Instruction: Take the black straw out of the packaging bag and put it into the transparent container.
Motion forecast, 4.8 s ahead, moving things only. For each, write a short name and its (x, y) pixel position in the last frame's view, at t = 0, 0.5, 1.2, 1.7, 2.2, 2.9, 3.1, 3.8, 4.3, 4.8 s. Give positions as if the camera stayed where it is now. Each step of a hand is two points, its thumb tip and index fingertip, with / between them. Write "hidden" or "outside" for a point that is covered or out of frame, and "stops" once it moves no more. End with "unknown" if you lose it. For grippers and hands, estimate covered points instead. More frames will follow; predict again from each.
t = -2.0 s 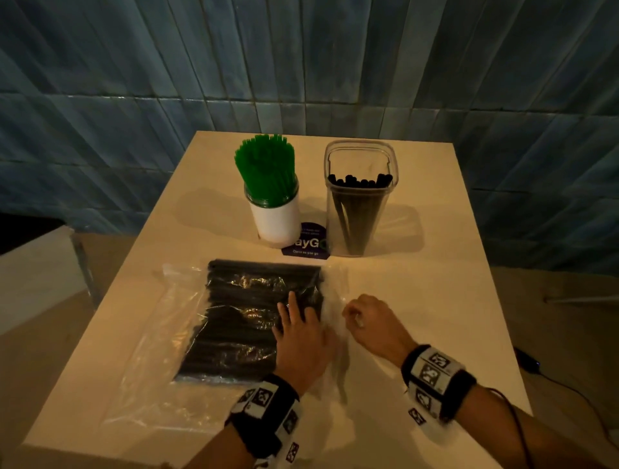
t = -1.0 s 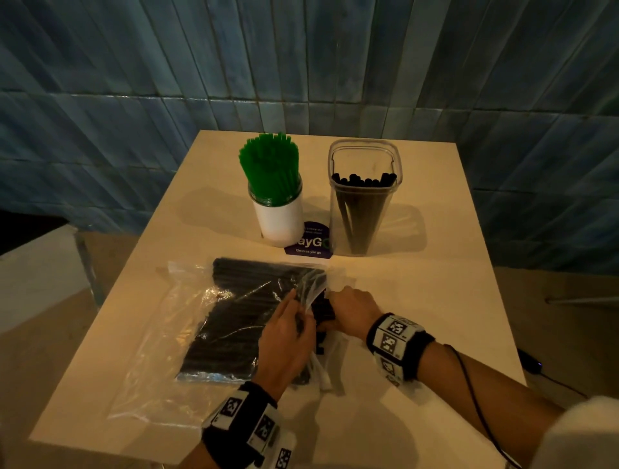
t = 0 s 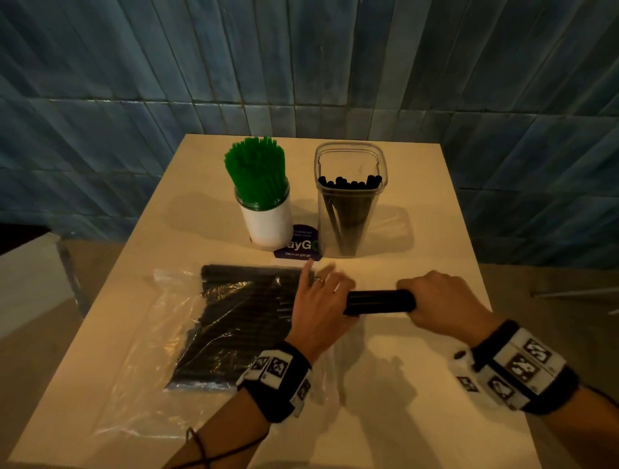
transparent plastic container: (348, 201) (348, 201) (348, 201) (348, 201) (350, 195) (354, 204) (362, 235) (351, 241) (330, 202) (328, 207)
bunch of black straws: (356, 303) (309, 306) (315, 308) (371, 250) (395, 100) hidden hidden hidden hidden hidden
left hand: (365, 313)/(352, 283) (312, 303)/(304, 296) (325, 317)/(313, 305) (392, 271)/(374, 236) (373, 201)/(309, 148) (360, 211)/(314, 166) (358, 260)/(316, 208) (355, 289)/(310, 211) (341, 210)/(283, 165) (354, 314)/(305, 282)
right hand: (406, 303)/(399, 300) (415, 307)/(417, 294) (355, 276)/(340, 292) (367, 186)/(362, 191) outside/(422, 13) (326, 195)/(330, 181) (328, 261)/(328, 227) (333, 247)/(326, 241) (303, 196)/(320, 199) (316, 184)/(319, 176)

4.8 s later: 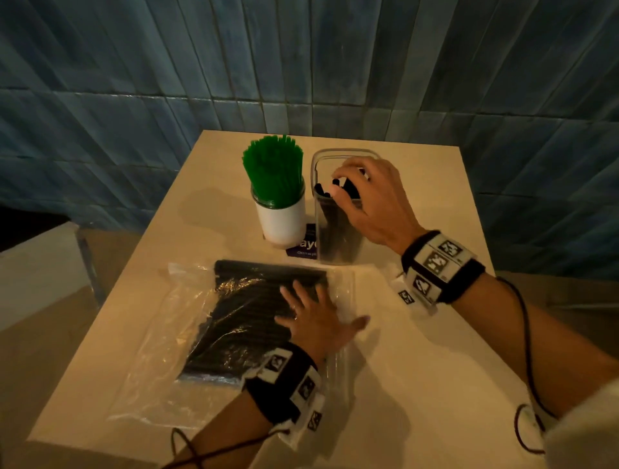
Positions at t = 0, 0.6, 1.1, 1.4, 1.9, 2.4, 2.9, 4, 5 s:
transparent plastic container: (343, 208) (346, 208) (346, 208) (346, 208) (346, 208) (346, 208) (346, 208) (347, 197) (361, 249)
bunch of black straws: hidden hidden hidden hidden (315, 310) (387, 307) (359, 298) (507, 15) hidden
left hand: (365, 317)/(317, 282) (309, 305)/(310, 316) (307, 303)/(307, 315) (306, 304)/(306, 314) (307, 303)/(301, 313) (312, 310)/(302, 309) (356, 308)/(349, 273) (378, 225)/(308, 175) (366, 277)/(337, 237)
right hand: (334, 185)/(336, 177) (326, 324)/(315, 303) (309, 323)/(307, 302) (309, 318)/(304, 303) (339, 320)/(335, 300) (442, 320)/(431, 303) (399, 303)/(387, 289) outside (314, 297)/(325, 243)

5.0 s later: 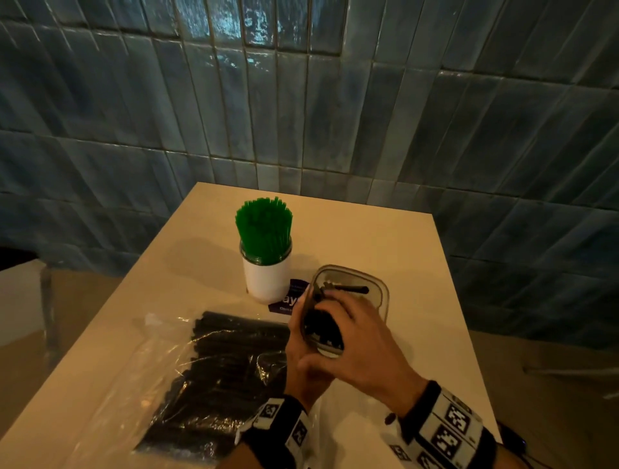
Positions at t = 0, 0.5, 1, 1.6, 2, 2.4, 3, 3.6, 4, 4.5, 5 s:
transparent plastic container: (343, 309) (354, 313) (355, 308) (347, 277) (329, 260) (325, 269) stops
bunch of black straws: hidden hidden hidden hidden hidden hidden hidden hidden (318, 373) (410, 353) (337, 343)
left hand: (348, 340)/(322, 299) (364, 354)/(324, 293) (362, 355)/(333, 292) (366, 315)/(327, 274) (345, 270)/(313, 240) (342, 347)/(302, 306) (314, 357)/(305, 347) (316, 349)/(305, 342) (312, 347)/(303, 344) (322, 341)/(302, 328) (336, 350)/(331, 339)
right hand: (297, 361)/(310, 304) (313, 342)/(333, 311) (331, 319)/(324, 312) (301, 292)/(316, 287) (289, 255)/(304, 244) (296, 251)/(308, 235) (316, 384)/(304, 360) (286, 370)/(289, 360) (325, 382)/(326, 365) (456, 370)/(441, 362) (342, 327)/(337, 289)

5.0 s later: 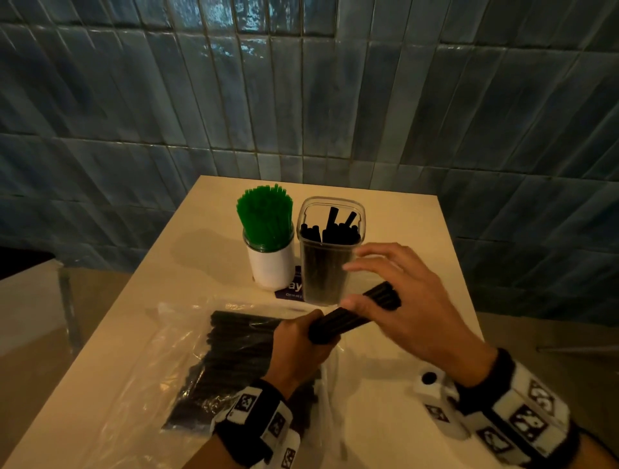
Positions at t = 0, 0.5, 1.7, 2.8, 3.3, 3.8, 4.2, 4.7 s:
transparent plastic container: (328, 251) (328, 251) (336, 271) (332, 284) (332, 283) (336, 282) (334, 281) (334, 249)
bunch of black straws: (339, 322) (393, 285) (467, 220) (335, 277) hidden hidden hidden hidden
left hand: (340, 330)/(335, 320) (390, 305)/(375, 271) (373, 307)/(305, 235) (371, 315)/(294, 245) (373, 320)/(289, 251) (371, 323)/(295, 249) (368, 319)/(293, 249) (345, 258)/(294, 202)
right hand: (339, 303)/(336, 269) (424, 228)/(421, 229) (574, 130)/(552, 143) (314, 257)/(312, 254) (302, 294)/(331, 261) (310, 284)/(312, 286) (326, 300)/(307, 265) (320, 243)/(308, 227)

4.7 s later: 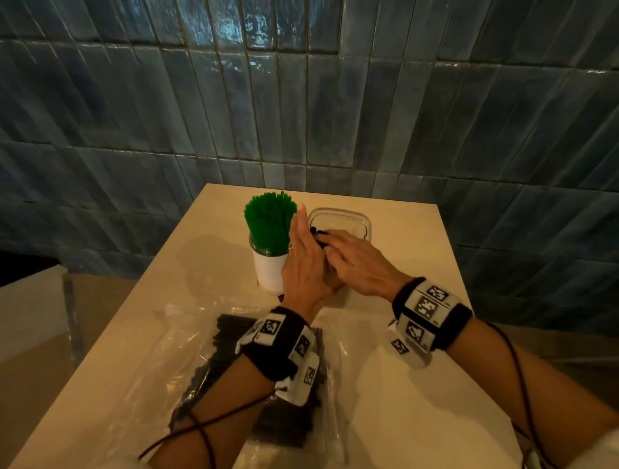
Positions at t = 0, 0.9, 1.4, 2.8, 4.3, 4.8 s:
bunch of black straws: hidden hidden hidden (366, 356) (445, 270) (492, 249)
left hand: (348, 262)/(300, 207) (319, 355)/(313, 343) (310, 346)/(312, 330) (306, 342)/(292, 330) (365, 234)/(325, 202) (375, 272)/(321, 216)
right hand: (324, 247)/(313, 232) (339, 369)/(321, 359) (309, 353)/(308, 348) (418, 348)/(407, 344) (495, 203)/(490, 205) (558, 176)/(546, 181)

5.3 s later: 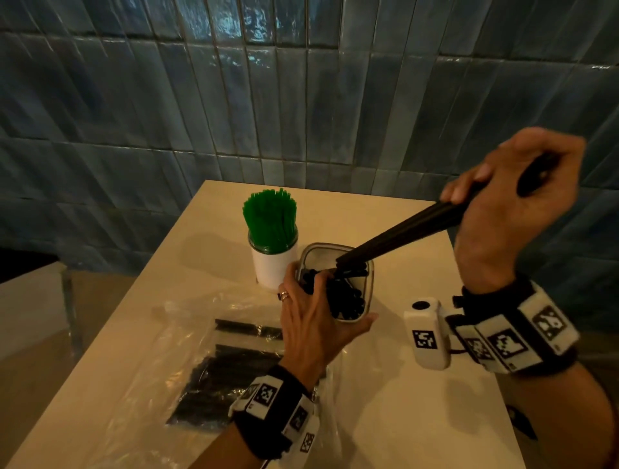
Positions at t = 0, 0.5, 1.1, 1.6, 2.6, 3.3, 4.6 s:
transparent plastic container: (335, 283) (336, 281) (335, 279) (339, 283) (339, 283) (336, 253) (337, 249)
bunch of black straws: (440, 217) (342, 265) hidden hidden hidden hidden hidden
left hand: (375, 316)/(329, 272) (376, 313)/(317, 261) (353, 299)/(307, 262) (373, 322)/(312, 261) (373, 318)/(313, 266) (354, 282)/(298, 229) (316, 362)/(314, 340)
right hand: (518, 129)/(514, 141) (332, 230)/(333, 235) (326, 285)/(326, 262) (343, 301)/(335, 282) (319, 277)/(312, 266) (318, 239)/(316, 218) (308, 364)/(308, 352)

